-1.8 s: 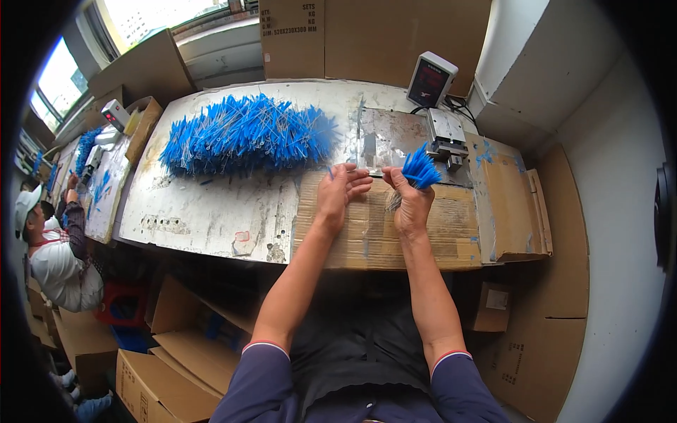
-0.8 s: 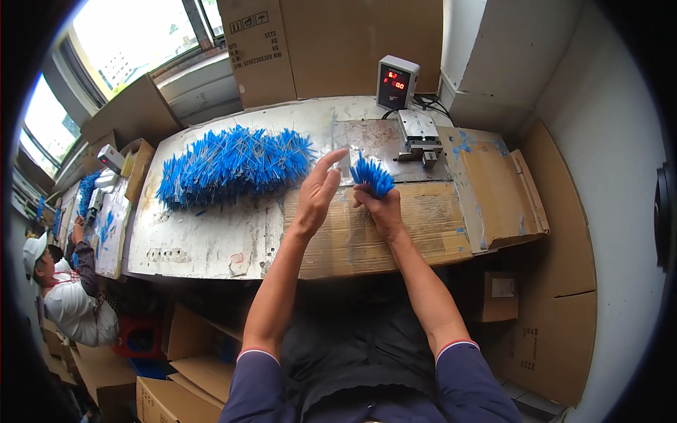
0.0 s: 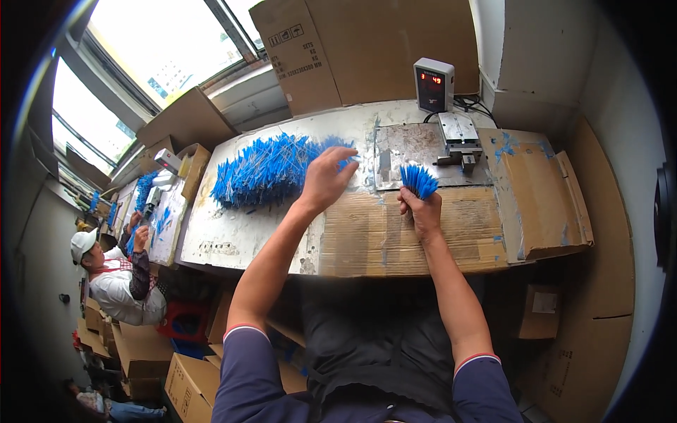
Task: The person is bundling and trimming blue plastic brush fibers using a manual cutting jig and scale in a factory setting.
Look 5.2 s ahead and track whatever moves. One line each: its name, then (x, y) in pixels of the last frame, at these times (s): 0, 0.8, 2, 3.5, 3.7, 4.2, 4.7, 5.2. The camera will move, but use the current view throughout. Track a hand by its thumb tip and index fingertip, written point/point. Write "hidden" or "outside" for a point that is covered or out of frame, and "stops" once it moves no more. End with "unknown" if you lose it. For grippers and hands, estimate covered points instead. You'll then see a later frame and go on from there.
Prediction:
bundle of blue-tipped fibers: (420, 185) (412, 182) (409, 182) (345, 190) (347, 190) (356, 193) (366, 199) (390, 178)
small bunch of blue-tipped fibers: hidden (273, 149) (256, 138) (305, 177) (321, 186) (333, 188) (341, 193) (339, 206)
left hand: (353, 162)/(352, 152) (276, 155)/(269, 149) (255, 149)/(251, 147) (303, 183)/(310, 181) (324, 192)/(327, 196) (336, 191)/(337, 195) (341, 192)/(344, 195) (350, 199)/(356, 204)
right hand: (402, 189)/(401, 188) (400, 187)/(400, 188) (397, 189)/(396, 190) (354, 187)/(344, 178) (357, 191)/(350, 182) (352, 206)/(352, 203) (360, 212)/(360, 212) (372, 185)/(376, 184)

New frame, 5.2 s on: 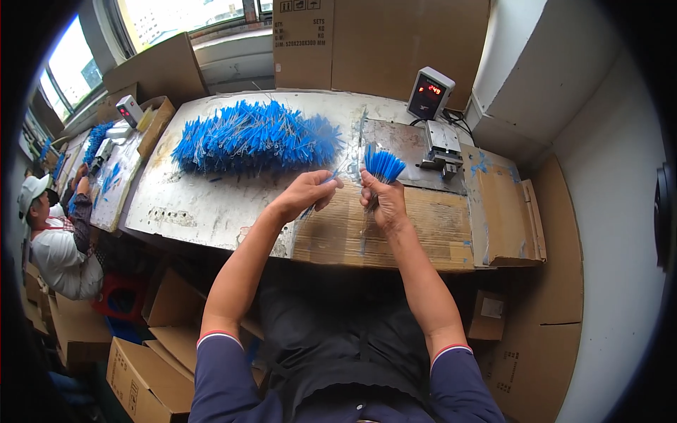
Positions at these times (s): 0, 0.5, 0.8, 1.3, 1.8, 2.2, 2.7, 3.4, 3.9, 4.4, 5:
bundle of blue-tipped fibers: (382, 170) (382, 170) (403, 170) (429, 173) (407, 185) (402, 191) (403, 193) (368, 189) (399, 175) (379, 170) (388, 169)
small bunch of blue-tipped fibers: (323, 188) (346, 184) (354, 179) (346, 166) (349, 174) (345, 178) (349, 179) (345, 183) (346, 171) (355, 170) (354, 178)
left hand: (337, 183)/(340, 189) (352, 191)/(358, 195) (353, 188)/(359, 188) (335, 176)/(338, 181) (333, 167)/(335, 167) (335, 169)/(335, 166) (341, 171)/(336, 169) (351, 175)/(349, 172) (343, 174)/(354, 175) (353, 177)/(355, 177) (363, 180)/(364, 183)
right hand: (363, 173)/(366, 173) (362, 172)/(364, 172) (381, 164)/(385, 166) (415, 160)/(415, 163) (391, 173)/(390, 175) (385, 179)/(385, 182) (385, 183)/(386, 184) (371, 198)/(369, 195) (379, 179)/(382, 178) (360, 175)/(363, 173) (367, 172)/(373, 170)

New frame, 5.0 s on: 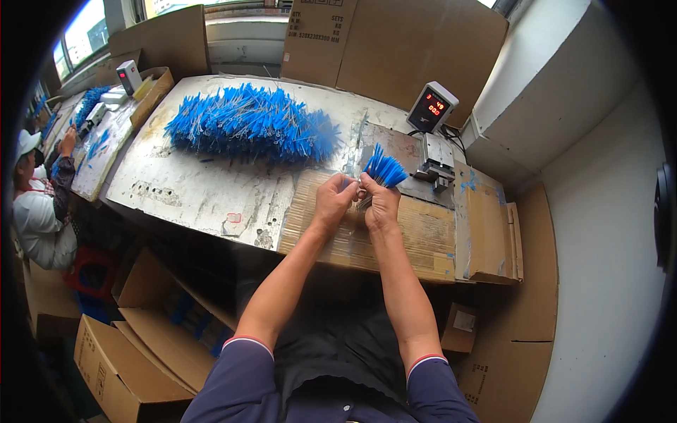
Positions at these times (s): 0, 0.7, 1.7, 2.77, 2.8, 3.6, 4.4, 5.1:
bundle of blue-tipped fibers: (383, 173) (391, 173) (389, 177) (387, 165) (385, 164) (408, 181) (379, 180) (372, 186)
small bunch of blue-tipped fibers: (348, 178) (349, 184) (348, 182) (355, 180) (355, 180) (337, 177) (358, 163) hidden
left hand: (358, 182)/(357, 185) (361, 186)/(361, 188) (358, 183)/(358, 185) (353, 180)/(369, 186) (354, 181)/(369, 187) (349, 175)/(354, 174) (361, 162)/(365, 156) (380, 161)/(384, 155)
right hand: (362, 174)/(367, 173) (373, 172)/(377, 173) (380, 181)/(383, 175) (372, 167)/(376, 167) (369, 167)/(374, 166) (390, 172)/(392, 175) (364, 187)/(365, 176) (355, 188)/(357, 184)

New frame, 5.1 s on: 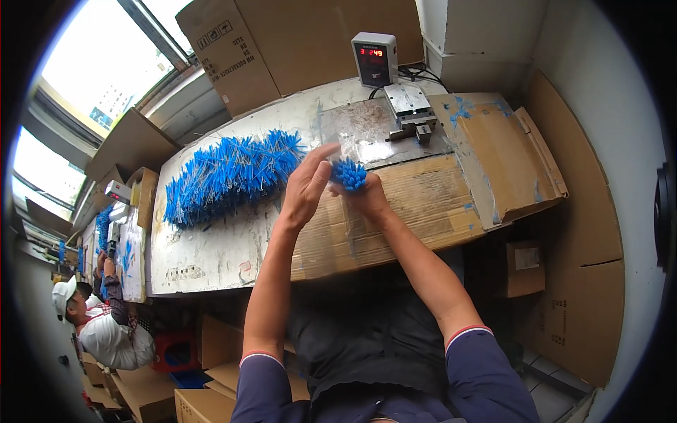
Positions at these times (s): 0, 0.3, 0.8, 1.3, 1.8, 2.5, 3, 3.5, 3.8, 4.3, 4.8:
bundle of blue-tipped fibers: (349, 177) (360, 175) (364, 168) (370, 158) (385, 151) (398, 152) (389, 163) (381, 163) stops
left hand: (320, 160)/(332, 145) (353, 167)/(352, 141) (346, 160)/(339, 131) (298, 229)/(293, 225) (300, 227)/(294, 226) (303, 225)/(298, 224) (296, 227)/(295, 226) outside outside outside outside
right hand: (334, 188)/(334, 182) (338, 185)/(337, 182) (349, 177)/(347, 171) (359, 172)/(355, 165) (369, 163)/(367, 154) (377, 162)/(379, 154) (370, 173)/(372, 168) (362, 173)/(364, 168) stops

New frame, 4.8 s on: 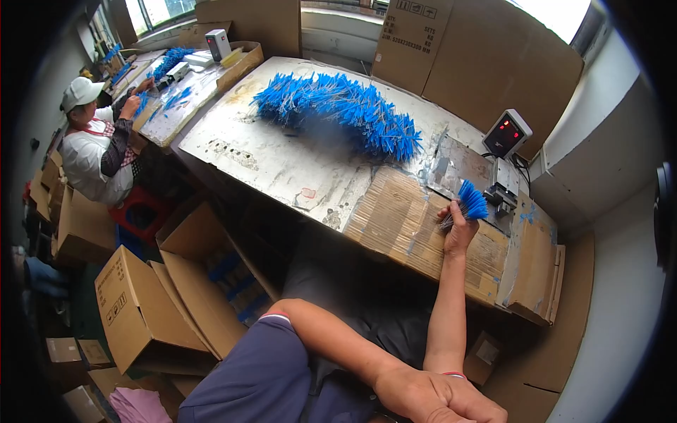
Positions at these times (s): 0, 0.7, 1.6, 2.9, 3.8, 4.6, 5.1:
bundle of blue-tipped fibers: (470, 203) (467, 203) (467, 202) (467, 204) (410, 182) (410, 174) (438, 190)
few loose blue-tipped fibers: (291, 135) (291, 135) (288, 136) (295, 138) (291, 152) (380, 174) hidden
left hand: outside (420, 303)/(425, 309) (299, 148)/(294, 148) (298, 142)/(295, 142) (302, 167)/(300, 170) (379, 192)/(376, 190) (384, 187)/(383, 181)
right hand: (454, 201)/(455, 201) (453, 203)/(455, 201) (451, 202)/(454, 200) (451, 203)/(454, 200) (396, 185)/(397, 179) (391, 177)/(392, 173) (421, 190)/(424, 184)

